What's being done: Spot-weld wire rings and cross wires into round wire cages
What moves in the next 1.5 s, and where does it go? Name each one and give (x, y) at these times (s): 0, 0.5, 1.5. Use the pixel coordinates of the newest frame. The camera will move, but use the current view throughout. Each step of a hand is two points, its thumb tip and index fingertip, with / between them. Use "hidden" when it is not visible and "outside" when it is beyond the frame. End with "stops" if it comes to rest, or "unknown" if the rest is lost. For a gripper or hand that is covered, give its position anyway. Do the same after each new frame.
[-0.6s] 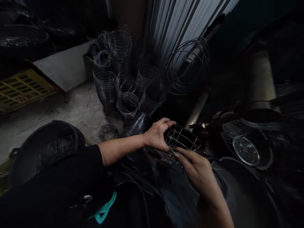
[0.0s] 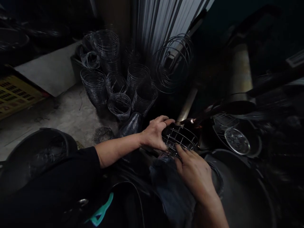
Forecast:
round wire cage: (180, 141) (184, 137) (187, 125)
left hand: (173, 151)/(176, 122) (175, 145)/(179, 117) (181, 129)/(183, 107)
right hand: (178, 153)/(175, 145) (185, 148)/(178, 142) (191, 130)/(188, 125)

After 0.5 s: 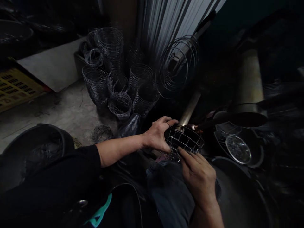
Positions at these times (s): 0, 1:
round wire cage: (184, 143) (188, 131)
left hand: (174, 151)/(179, 122) (181, 135)/(184, 111)
right hand: (184, 155)/(177, 148) (191, 136)/(189, 131)

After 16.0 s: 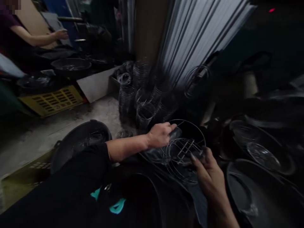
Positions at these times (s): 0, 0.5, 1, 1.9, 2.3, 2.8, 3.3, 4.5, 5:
round wire cage: (184, 157) (189, 161) (188, 159) (186, 158) (175, 150) (178, 155) (177, 155) hidden hidden
shiny wire ring: (184, 142) (203, 166) (197, 157) (192, 158) hidden hidden hidden hidden hidden
left hand: (166, 134)/(174, 124) (185, 144)/(191, 133) (184, 138)/(194, 128) (182, 141)/(190, 135) (190, 144)/(187, 131) (194, 158)/(198, 139) (197, 160)/(198, 140) unknown
right hand: (197, 158)/(203, 148) (230, 173)/(228, 167) unknown

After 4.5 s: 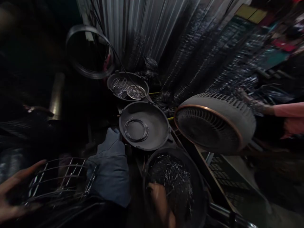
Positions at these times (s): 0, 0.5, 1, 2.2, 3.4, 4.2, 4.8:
round wire cage: hidden hidden (40, 190) (36, 156) (37, 125) (45, 139) (27, 151)
short wire pieces: hidden (143, 163) (100, 151) hidden hidden hidden hidden

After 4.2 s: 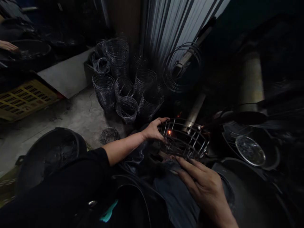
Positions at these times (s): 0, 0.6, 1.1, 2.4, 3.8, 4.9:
round wire cage: (184, 139) (185, 146) (193, 135) (194, 129) (190, 142) (192, 127)
left hand: (170, 144)/(170, 119) (174, 154)/(179, 125) (181, 142)/(184, 116) (184, 134)/(184, 109) (181, 148)/(181, 120) (190, 129)/(184, 105)
right hand: (178, 166)/(174, 159) (187, 159)/(180, 153) (194, 144)/(189, 139) (205, 136)/(205, 129) (191, 152)/(184, 146) (205, 144)/(208, 137)

